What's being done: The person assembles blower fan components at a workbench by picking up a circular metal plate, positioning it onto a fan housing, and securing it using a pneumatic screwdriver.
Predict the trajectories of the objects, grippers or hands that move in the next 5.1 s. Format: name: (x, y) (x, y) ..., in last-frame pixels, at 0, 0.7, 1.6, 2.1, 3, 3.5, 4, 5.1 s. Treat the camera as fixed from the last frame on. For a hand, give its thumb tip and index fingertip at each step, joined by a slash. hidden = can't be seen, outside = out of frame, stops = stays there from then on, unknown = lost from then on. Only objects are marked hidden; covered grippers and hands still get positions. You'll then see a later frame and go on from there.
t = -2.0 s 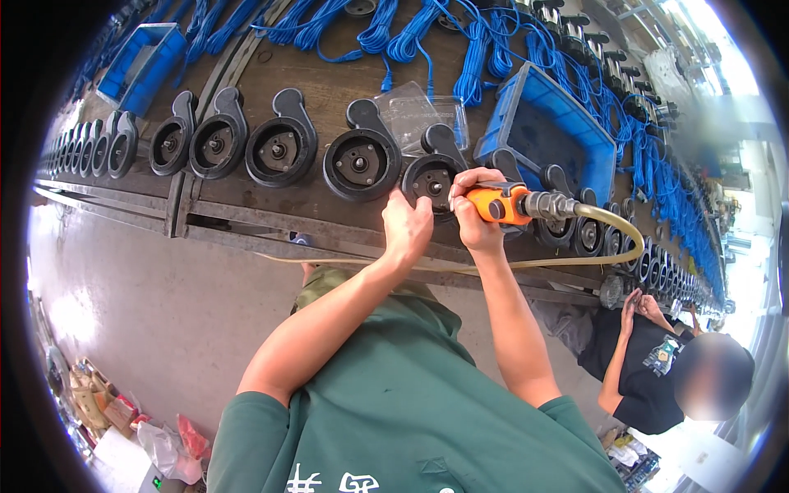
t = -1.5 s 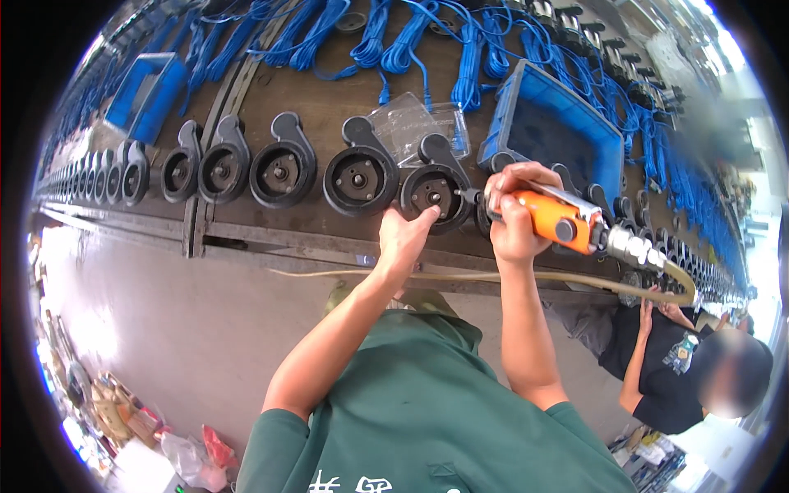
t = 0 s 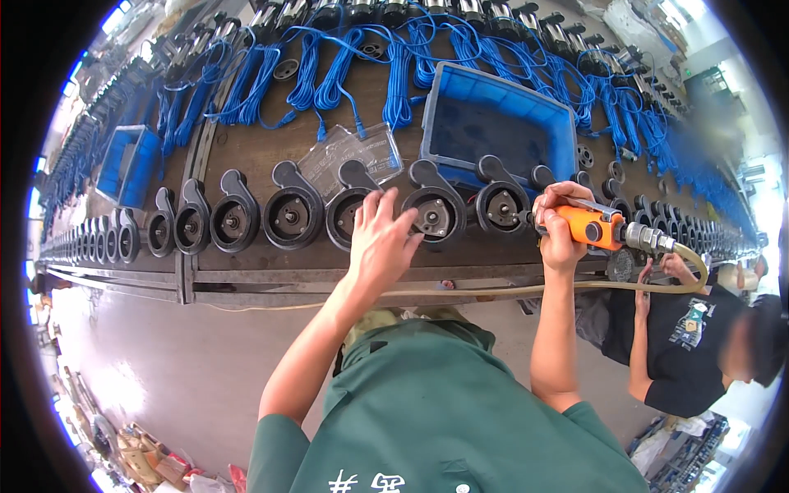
orange pneumatic screwdriver: (588, 227) (542, 211) (496, 198) (495, 171) (487, 165) (476, 159) (482, 167) (504, 200)
right hand: (547, 213)/(554, 188) (498, 205)/(505, 186) (455, 196)/(460, 179) (452, 173)/(459, 158) (445, 172)/(450, 159) (438, 167)/(439, 154) (442, 174)/(443, 157) (463, 206)/(463, 188)

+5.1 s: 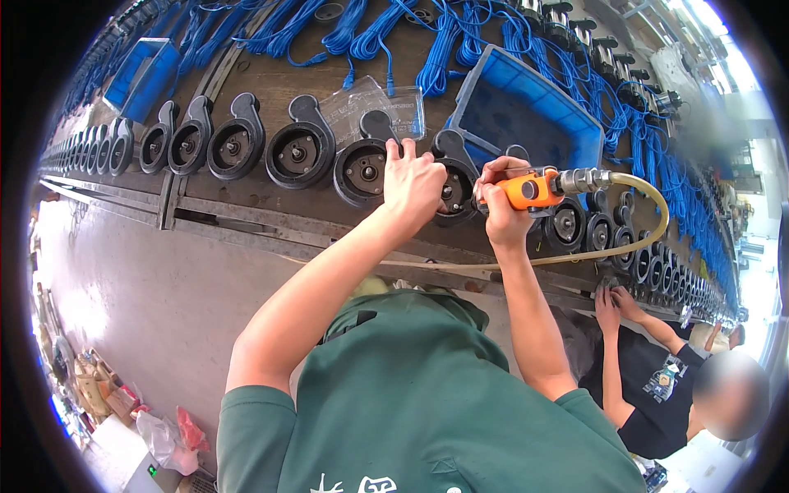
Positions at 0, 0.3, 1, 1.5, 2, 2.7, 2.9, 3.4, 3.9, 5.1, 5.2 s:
orange pneumatic screwdriver: (531, 190) (529, 185) (520, 177) (527, 180) (504, 194) (508, 176) (500, 162) (495, 160) (495, 161) (523, 156) (525, 152)
left hand: (435, 206)/(439, 179) (435, 207)/(439, 179) (447, 207)/(441, 176) (439, 207)/(439, 178) (434, 207)/(434, 182) (429, 220)/(408, 214) (435, 203)/(417, 194) stops
right hand: (486, 184)/(492, 166) (486, 183)/(491, 164) (477, 179)/(485, 163) (478, 177)/(489, 163) (463, 194)/(470, 176) (462, 171)/(466, 151) (452, 161)/(454, 142) (450, 161)/(453, 142) (448, 161)/(452, 143) (476, 153)/(478, 131) (483, 149)/(486, 132)

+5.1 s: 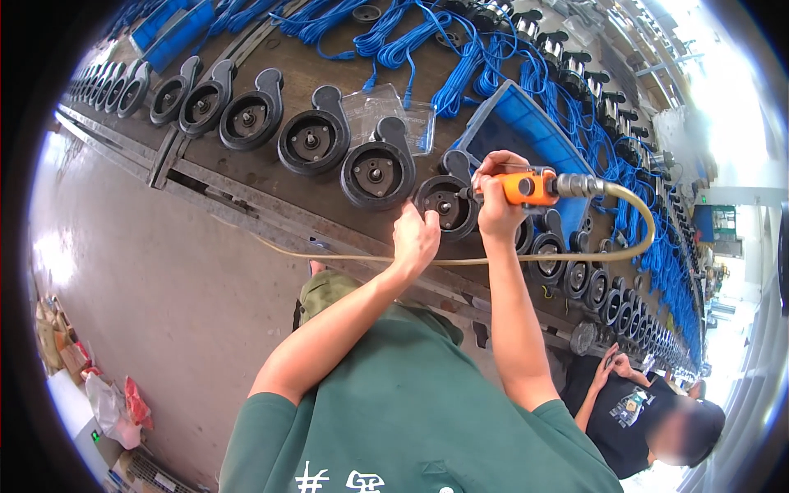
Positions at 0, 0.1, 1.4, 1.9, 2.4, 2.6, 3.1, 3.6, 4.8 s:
orange pneumatic screwdriver: (526, 187) (528, 184) (523, 216) (521, 222) (504, 225) (509, 219) (589, 309) (586, 301) (575, 243)
left hand: (429, 213)/(410, 204) (429, 213)/(412, 204) (427, 211)/(411, 202) (428, 212)/(411, 202) (427, 213)/(411, 203) (429, 217)/(407, 203) (494, 228)/(503, 214) (492, 240)/(503, 214) (489, 241)/(493, 221)
right hand: (484, 176)/(490, 157) (490, 175)/(496, 159) (484, 205)/(490, 186) (481, 212)/(489, 194) (461, 218)/(472, 203) (475, 212)/(483, 195) (571, 284)/(586, 272) (572, 276)/(584, 266) (548, 225)/(558, 218)

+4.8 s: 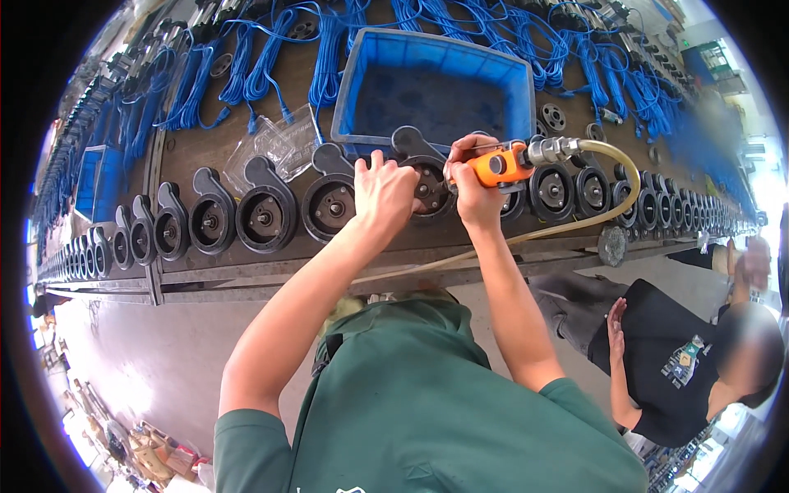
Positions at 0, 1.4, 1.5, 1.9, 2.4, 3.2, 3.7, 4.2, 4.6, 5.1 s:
orange pneumatic screwdriver: (501, 165) (473, 131) (484, 136) (509, 176) (498, 180) (484, 166) (464, 156) (454, 160) (433, 164) (502, 172)
right hand: (452, 162)/(460, 147) (430, 136)/(432, 121) (437, 139)/(442, 124) (459, 172)/(467, 155) (450, 179)/(456, 162) (436, 167)/(438, 149) (417, 165)/(417, 146) (409, 171)/(409, 155) (393, 177)/(393, 163) (455, 172)/(453, 150)

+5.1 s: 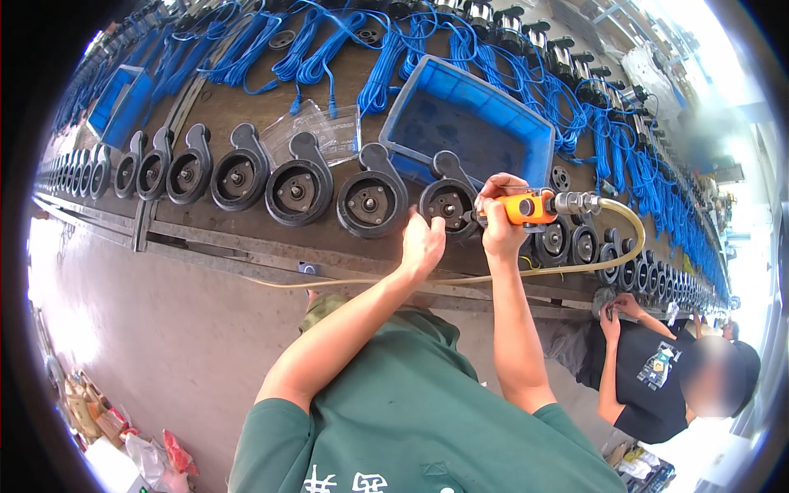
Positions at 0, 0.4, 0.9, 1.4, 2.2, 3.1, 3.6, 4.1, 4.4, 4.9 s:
orange pneumatic screwdriver: (528, 207) (527, 215) (512, 218) (527, 181) (546, 192) (603, 249) (568, 228) (575, 204) (574, 202) (564, 193)
left hand: (437, 217)/(422, 207) (436, 218)/(424, 205) (436, 218)/(424, 208) (452, 222)/(426, 207) (456, 234)/(423, 208) (491, 238)/(501, 209) (490, 239)/(491, 216) stops
right hand: (489, 198)/(493, 179) (492, 206)/(496, 189) (476, 210)/(483, 198) (489, 171)/(495, 155) (507, 177)/(517, 158) (577, 233)/(588, 219) (538, 217)/(547, 204) (544, 194)/(553, 184) (542, 193)/(552, 184) (534, 188)/(540, 181)

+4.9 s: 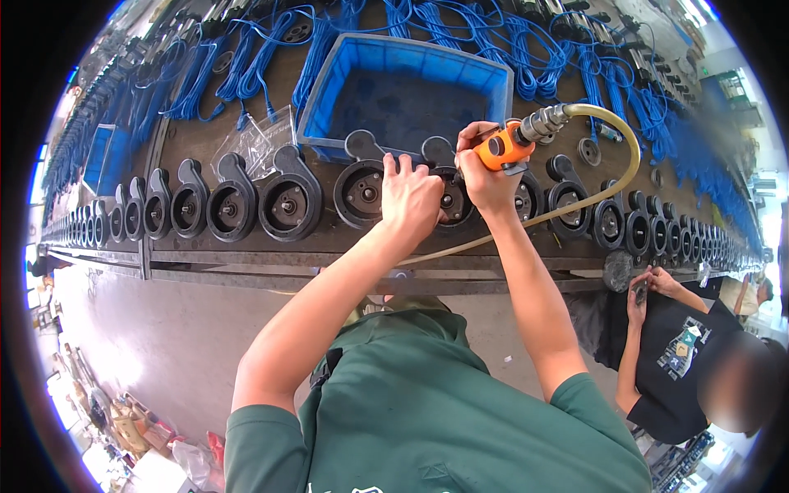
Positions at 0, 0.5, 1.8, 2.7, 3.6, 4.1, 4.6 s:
orange pneumatic screwdriver: (504, 147) (503, 142) (513, 196) (502, 176) (474, 171) (470, 168) (496, 178)
right hand: (461, 149)/(466, 139) (460, 146)/(464, 135) (470, 195)/(477, 181) (454, 175)/(455, 154) (430, 181)/(432, 167) (427, 179)/(432, 166) (447, 177)/(447, 156)

